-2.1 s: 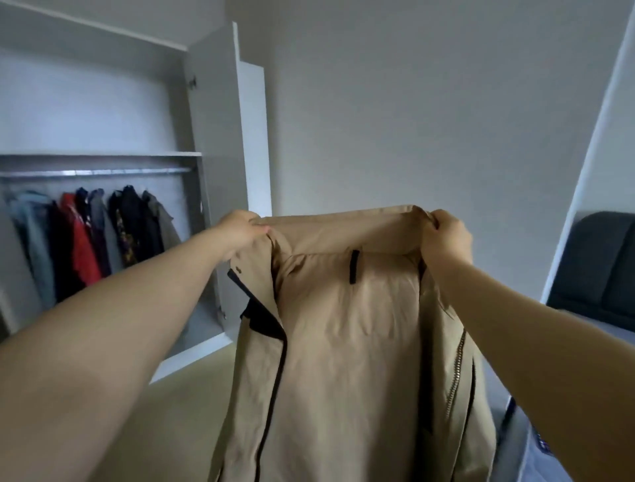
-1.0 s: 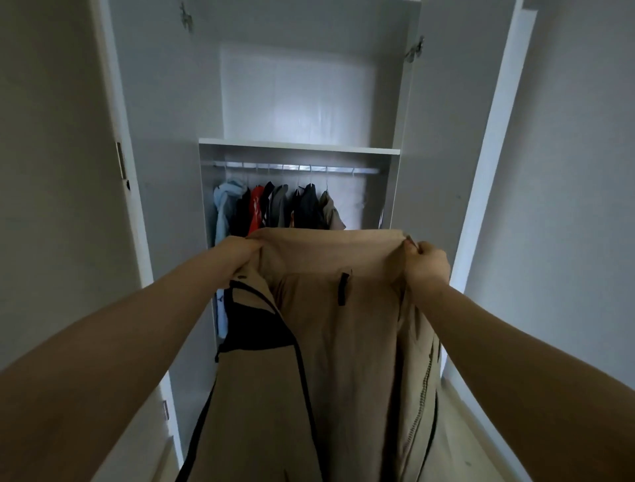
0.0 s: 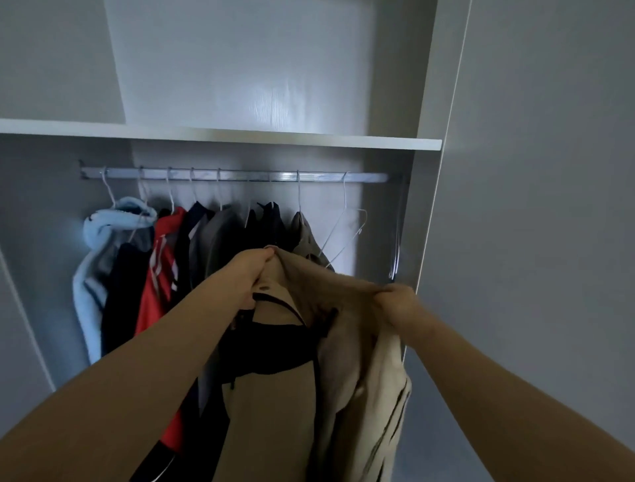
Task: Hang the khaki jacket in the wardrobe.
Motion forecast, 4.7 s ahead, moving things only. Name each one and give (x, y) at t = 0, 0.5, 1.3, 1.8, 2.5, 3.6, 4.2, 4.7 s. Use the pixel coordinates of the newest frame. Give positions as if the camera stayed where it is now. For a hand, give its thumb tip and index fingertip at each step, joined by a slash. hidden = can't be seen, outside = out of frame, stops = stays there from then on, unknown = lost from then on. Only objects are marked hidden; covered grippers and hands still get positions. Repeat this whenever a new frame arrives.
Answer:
khaki and black jacket: (308, 368) (308, 318) (299, 283) (311, 310) (350, 430) (215, 405) (225, 448) (243, 459)
white wire hanger: (344, 229) (344, 229) (347, 214) (361, 236) (407, 307) (376, 377) (339, 344) (341, 336)
left hand: (276, 246)/(274, 262) (293, 230)/(294, 242) (295, 231)/(302, 229) (317, 244)/(320, 248) (337, 295)/(351, 308) (240, 272)/(233, 286) (303, 304)/(305, 316) (317, 335)/(294, 339)
right hand: (379, 301)/(367, 300) (338, 261)/(336, 263) (342, 233)/(336, 227) (365, 244)/(362, 256) (419, 345)/(434, 364) (369, 327)/(392, 358) (309, 317)/(317, 344) (322, 298)/(329, 330)

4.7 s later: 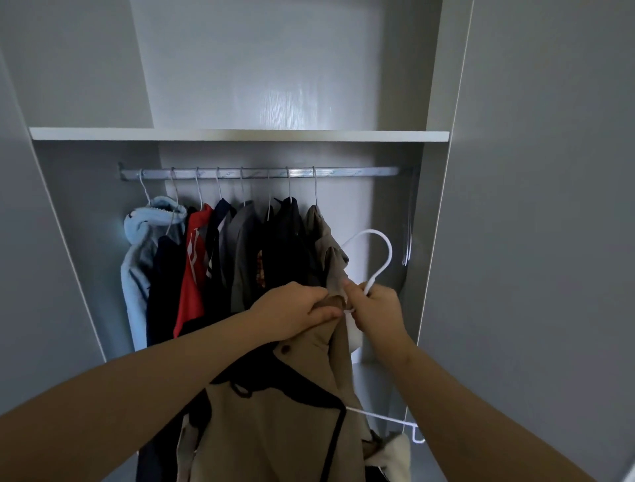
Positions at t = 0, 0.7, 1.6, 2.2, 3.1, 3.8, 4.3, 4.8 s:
khaki and black jacket: (283, 407) (295, 333) (254, 340) (278, 368) (297, 358) (319, 359) (336, 351) (340, 355)
white wire hanger: (362, 308) (370, 204) (305, 222) (299, 277) (309, 249) (330, 248) (347, 233) (371, 243)
left hand: (341, 308)/(321, 311) (323, 171)/(303, 196) (259, 179)/(245, 204) (278, 251)/(264, 248) (280, 236)/(269, 256) (287, 243)/(282, 246) (324, 244)/(308, 260) (329, 268)/(321, 241)
right hand: (344, 276)/(352, 303) (356, 318)/(355, 280) (366, 324)/(364, 332) (373, 275)/(368, 283) (357, 277)/(367, 297) (379, 276)/(385, 290) (365, 245)/(372, 259) (385, 253)/(395, 283)

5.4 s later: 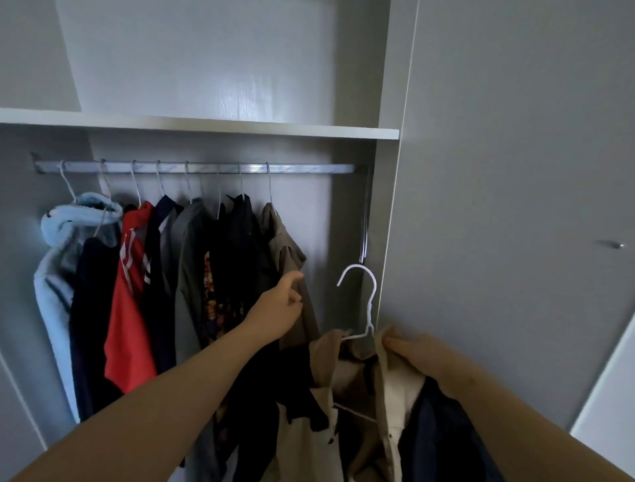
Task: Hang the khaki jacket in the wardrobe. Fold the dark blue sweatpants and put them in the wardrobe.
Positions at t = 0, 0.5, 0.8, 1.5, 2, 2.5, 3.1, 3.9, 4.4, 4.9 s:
khaki and black jacket: (357, 412) (388, 389) (353, 324) (313, 225) (306, 231) (307, 243) (331, 311) (302, 391) (302, 391) hidden
white wire hanger: (367, 323) (385, 287) (356, 242) (324, 168) (313, 181) (310, 182) (310, 182) (310, 182) hidden hidden
left hand: (299, 299)/(303, 272) (298, 292)/(311, 288) (295, 256)/(306, 256) (286, 230)/(286, 221) (297, 230)/(293, 216) (295, 235)/(289, 217) (317, 311)/(310, 294) outside unknown
right hand: (381, 335)/(388, 352) (402, 323)/(401, 331) (367, 279)/(366, 284) (330, 195)/(330, 200) (316, 211)/(317, 214) (313, 224)/(321, 220) (341, 316)/(345, 310) outside unknown

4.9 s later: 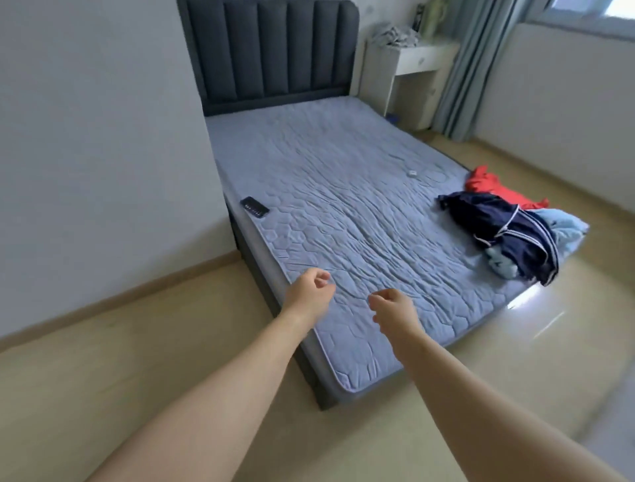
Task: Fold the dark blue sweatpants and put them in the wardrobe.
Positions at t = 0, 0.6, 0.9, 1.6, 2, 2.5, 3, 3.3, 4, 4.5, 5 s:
dark blue sweatpants with white stripes: (511, 234) (511, 234) (511, 234) (511, 234) (511, 234) (511, 234) (512, 231) (513, 230) (518, 220) (521, 221) (527, 219)
left hand: (331, 281)/(330, 277) (487, 240)/(484, 238) (559, 239)/(555, 237) (573, 202)/(570, 202) (544, 199)/(544, 198) (510, 224)/(498, 222) (508, 238)/(489, 233) (494, 232)/(494, 231) (471, 227)/(474, 225) (483, 233)/(487, 228) (483, 220)/(488, 215)
right hand: (370, 299)/(368, 302) (516, 266)/(517, 266) (597, 263)/(596, 265) (608, 216)/(604, 216) (575, 208)/(572, 208) (533, 224)/(532, 224) (518, 237)/(511, 237) (519, 239)/(512, 237) (493, 234)/(493, 234) (493, 228)/(495, 228) (504, 230)/(493, 217)

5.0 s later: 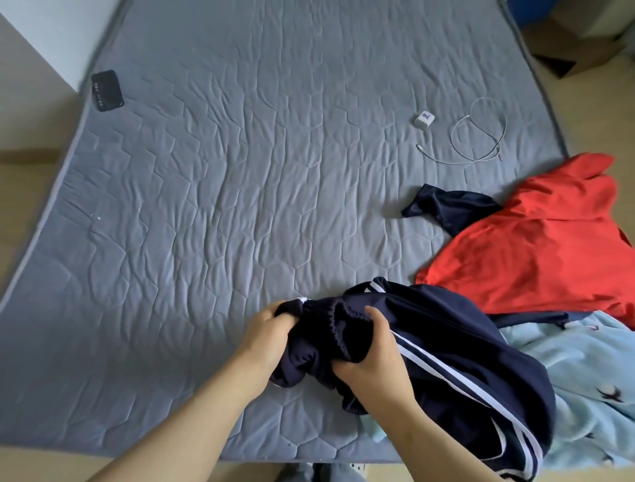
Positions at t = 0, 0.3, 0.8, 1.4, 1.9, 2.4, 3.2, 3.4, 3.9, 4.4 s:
dark blue sweatpants with white stripes: (437, 363) (445, 361) (443, 349) outside hidden hidden hidden hidden hidden hidden
left hand: (302, 302)/(312, 299) (336, 339)/(332, 282) (326, 240)/(320, 254) unknown
right hand: (328, 358)/(348, 305) (358, 339)/(353, 340) (376, 327)/(382, 317) unknown

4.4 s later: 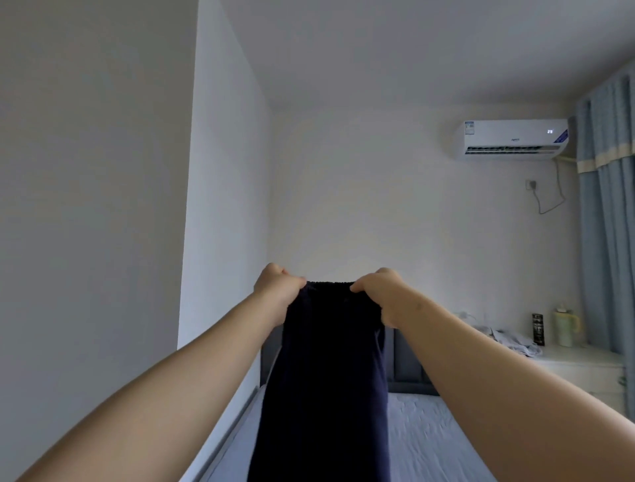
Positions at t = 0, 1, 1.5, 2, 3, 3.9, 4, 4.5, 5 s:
dark blue sweatpants with white stripes: (325, 383) (338, 391) (311, 411) (298, 430) (336, 420) outside outside outside outside
left hand: (302, 278)/(291, 277) (298, 293)/(308, 263) (262, 310)/(271, 306) (269, 343)/(274, 339) (303, 356)/(302, 350) outside outside outside outside
right hand: (350, 291)/(357, 285) (341, 311)/(340, 300) (330, 329)/(330, 322) (333, 344)/(335, 348) (360, 367)/(357, 358) outside outside outside outside

